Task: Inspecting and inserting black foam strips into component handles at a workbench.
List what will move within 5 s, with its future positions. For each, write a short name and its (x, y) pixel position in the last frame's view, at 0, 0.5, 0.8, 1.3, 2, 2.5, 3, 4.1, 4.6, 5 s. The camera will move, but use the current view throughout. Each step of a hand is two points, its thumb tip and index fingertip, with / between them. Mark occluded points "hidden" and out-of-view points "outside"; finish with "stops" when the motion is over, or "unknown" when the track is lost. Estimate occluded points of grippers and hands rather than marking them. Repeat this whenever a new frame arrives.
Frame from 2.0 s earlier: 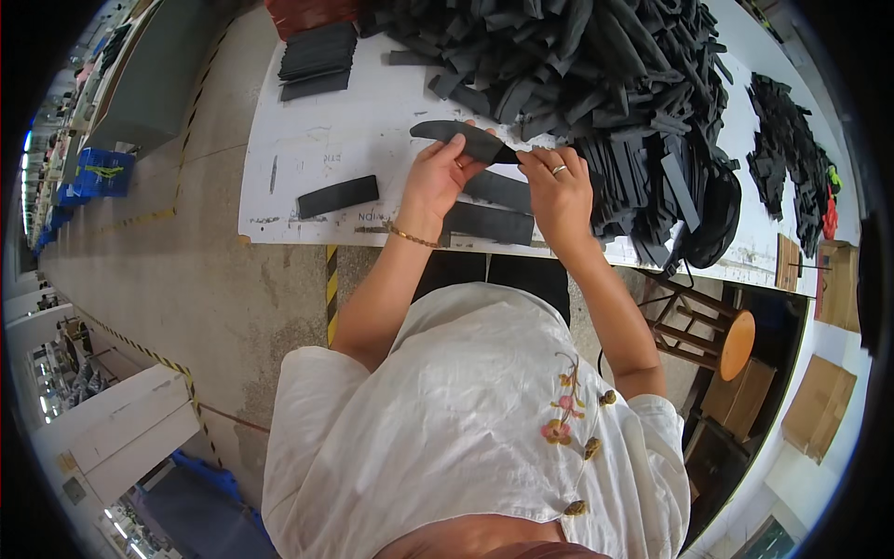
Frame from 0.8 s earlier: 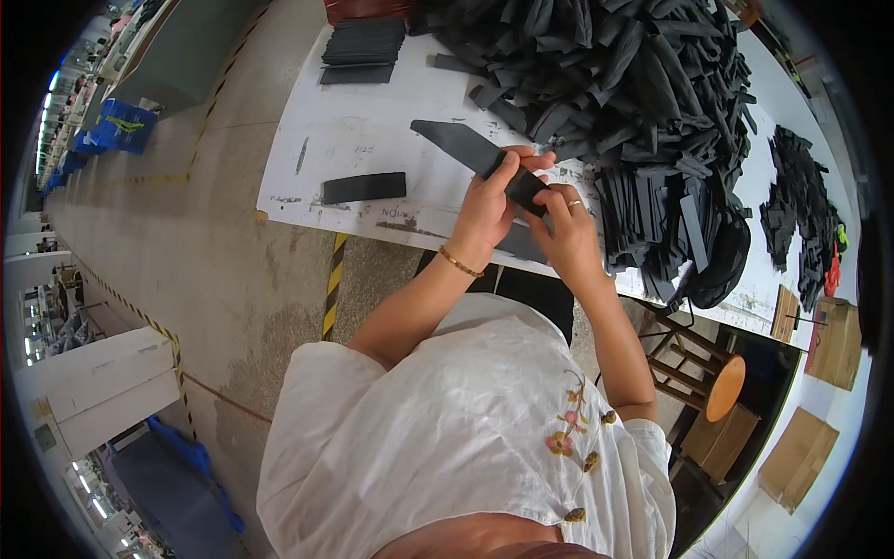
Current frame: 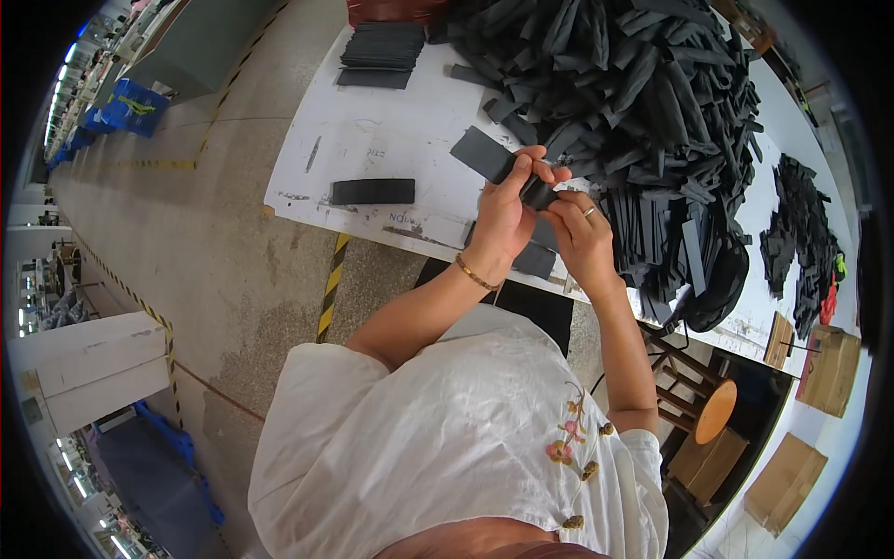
dark gray fabric handle sleeve: (503, 166) (500, 167) (485, 155) (500, 168) (518, 195) (528, 218) stops
dark gray fabric handle sleeve: (520, 129) (520, 129) (520, 129) (520, 129) (520, 129) (520, 129) (520, 129) (495, 121) (497, 142) (498, 155)
black foam strip: hidden hidden hidden hidden hidden hidden hidden hidden (691, 233) (673, 225)
left hand: (522, 155)/(539, 152) (514, 154)/(533, 150) (482, 130)/(507, 122) (499, 144)/(519, 138) (469, 163)/(477, 157) (491, 199)/(498, 196) (480, 199)/(491, 202) (492, 116)/(478, 123) (495, 136)/(491, 138) (491, 154)/(505, 149)
right hand: (548, 213)/(553, 207) (541, 214)/(550, 206) (568, 197)/(569, 199) (536, 195)/(533, 191) (559, 224)/(559, 214) (570, 248)/(559, 235) (569, 241)/(560, 226) (640, 229)/(642, 226) (682, 251)/(692, 247) (657, 235)/(662, 217)

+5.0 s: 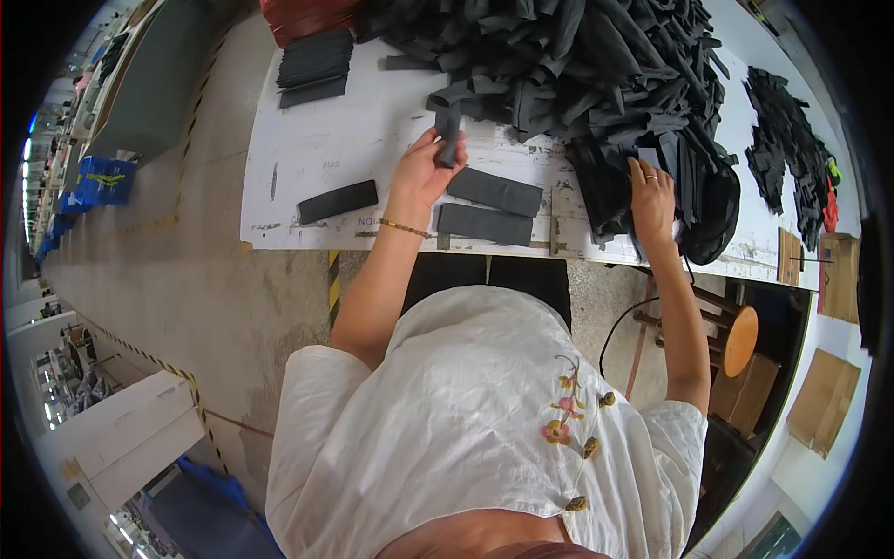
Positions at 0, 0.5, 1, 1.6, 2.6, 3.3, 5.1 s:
dark gray fabric handle sleeve: (447, 134) (433, 135) (459, 134) (440, 133) (439, 142) (415, 144) (432, 153)
black foam strip: (648, 161) (515, 189) (506, 193) (506, 182) (500, 163) (473, 182) hidden
left hand: (443, 135)/(455, 127) (430, 126)/(441, 120) (457, 151)/(462, 137) (446, 140)/(457, 139) (475, 157)/(474, 150) (446, 139)/(463, 131) (444, 136)/(466, 130)
right hand: (634, 175)/(634, 155) (516, 213)/(525, 173) (498, 214)/(502, 177) (512, 200)/(513, 172) (502, 177)/(504, 146) (476, 190)/(480, 175) (495, 187)/(498, 177)

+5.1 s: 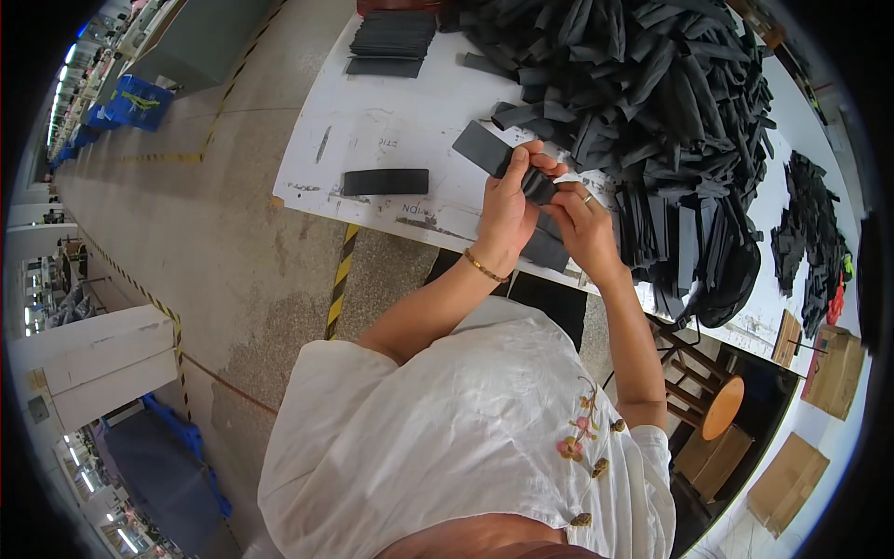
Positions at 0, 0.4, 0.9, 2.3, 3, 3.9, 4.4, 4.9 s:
dark gray fabric handle sleeve: (503, 161) (499, 157) (514, 162) (531, 190) (547, 216) stops
dark gray fabric handle sleeve: (515, 116) (515, 116) (515, 116) (515, 116) (523, 106) (481, 133) (493, 151) (511, 148)
black foam strip: hidden hidden hidden hidden hidden hidden (646, 225) (612, 209)
left hand: (518, 147)/(538, 148) (513, 143)/(534, 140) (500, 132)/(516, 128) (486, 142)/(495, 143) (522, 113)/(516, 103) (475, 131)/(487, 129) (491, 141)/(503, 142) (510, 145)/(515, 133)
right hand: (550, 209)/(556, 201) (536, 198)/(545, 195) (559, 181)/(563, 182) (576, 195)/(574, 207) (688, 236)/(699, 237) (640, 239)/(644, 235) (639, 243)/(648, 243) (604, 232)/(619, 221)

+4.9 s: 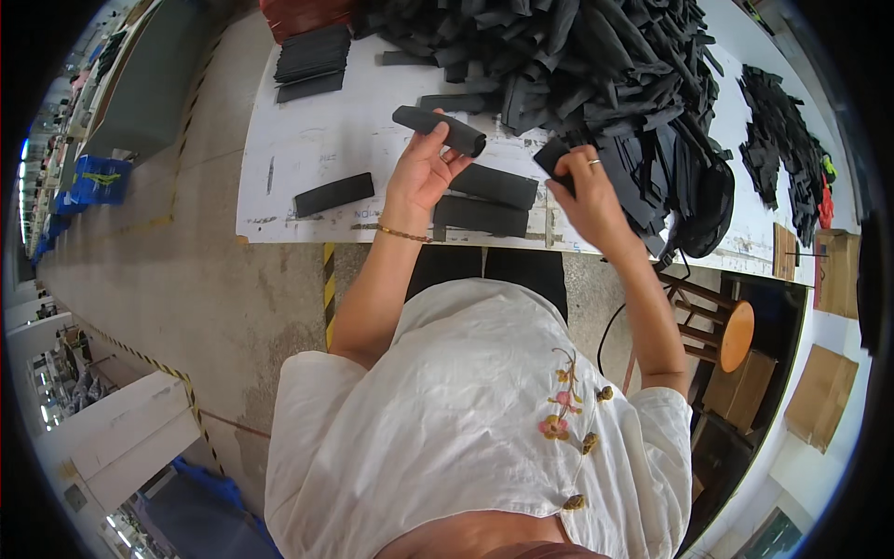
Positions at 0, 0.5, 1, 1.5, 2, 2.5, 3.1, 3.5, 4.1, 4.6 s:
dark gray fabric handle sleeve: (440, 130) (450, 132) (447, 132) (448, 133) (449, 130) (410, 128) (417, 131) (435, 140) (436, 140) (417, 131)
black foam strip: (556, 161) (521, 153) (516, 143) (515, 143) (522, 143) (486, 158) (494, 164) hidden hidden hidden
left hand: (440, 127)/(443, 115) (452, 135)/(450, 114) (454, 138)/(451, 112) (455, 140)/(456, 109) (457, 141)/(450, 101) (463, 120)/(477, 105) (461, 128)/(484, 124) (435, 114)/(460, 106) (447, 121)/(472, 114) (408, 104)/(435, 90)
right hand: (554, 186)/(566, 171) (532, 168)/(527, 140) (533, 161)/(525, 136) (534, 159)/(524, 135) (525, 158)/(522, 129) (491, 174)/(496, 146) (493, 185)/(496, 167) (507, 179)/(507, 168) (500, 170)/(500, 161) (490, 153)/(497, 149)

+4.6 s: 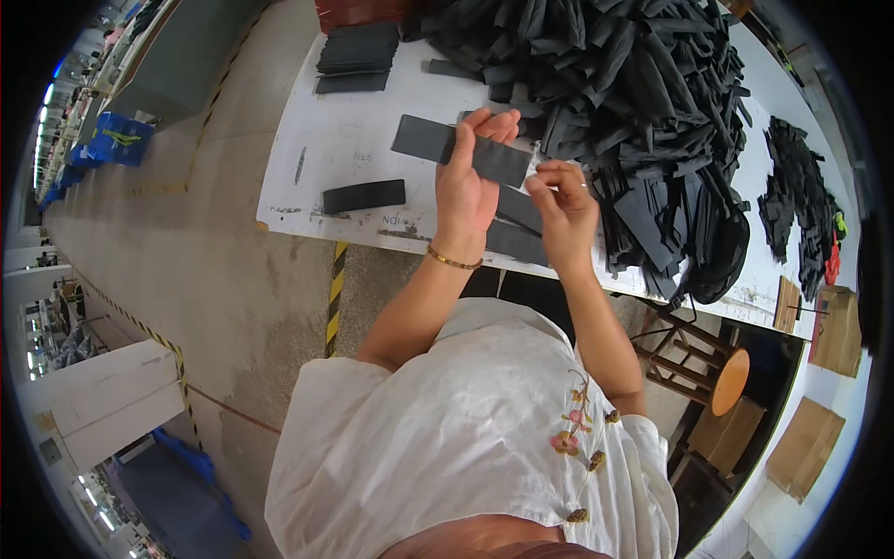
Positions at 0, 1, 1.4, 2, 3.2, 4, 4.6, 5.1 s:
dark gray fabric handle sleeve: (462, 150) (526, 194) (527, 218) (532, 209) (524, 227) (525, 208) stops
left hand: (457, 122)/(485, 111) (502, 164)/(503, 157) (494, 172)/(503, 166) (482, 177)/(489, 165) (500, 193)/(503, 198) (488, 194)/(498, 186) (483, 174)/(500, 172) (476, 173)/(488, 171)
right hand: (528, 182)/(535, 179) (524, 164)/(524, 158) (525, 173)/(530, 177) (528, 185)/(528, 180) (531, 187)/(526, 186) (537, 211)/(539, 203) (558, 212)/(559, 203) (552, 212)/(554, 203)

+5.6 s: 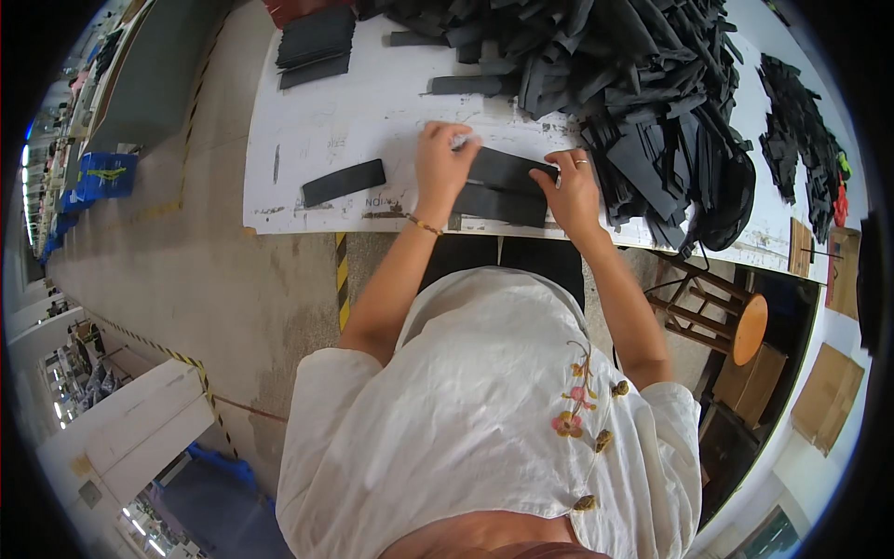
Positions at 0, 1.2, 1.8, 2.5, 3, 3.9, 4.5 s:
dark gray fabric handle sleeve: (465, 85) (439, 98) (439, 113) (452, 122) (414, 106) (395, 131) (428, 137)
black foam strip: hidden (620, 141) (519, 160) (509, 141) (501, 152) (501, 160) hidden
left hand: (473, 138)/(466, 133) (434, 102)/(434, 99) (445, 105)/(451, 107) (455, 112)/(473, 113) (482, 107)/(498, 105) (431, 109)/(446, 111) (418, 100)/(443, 93)
right hand: (541, 168)/(552, 159) (617, 159)/(632, 148) (519, 176)/(522, 147) (525, 155)/(524, 140) (496, 168)/(507, 128) (510, 183)/(509, 158) (515, 176)/(519, 165)

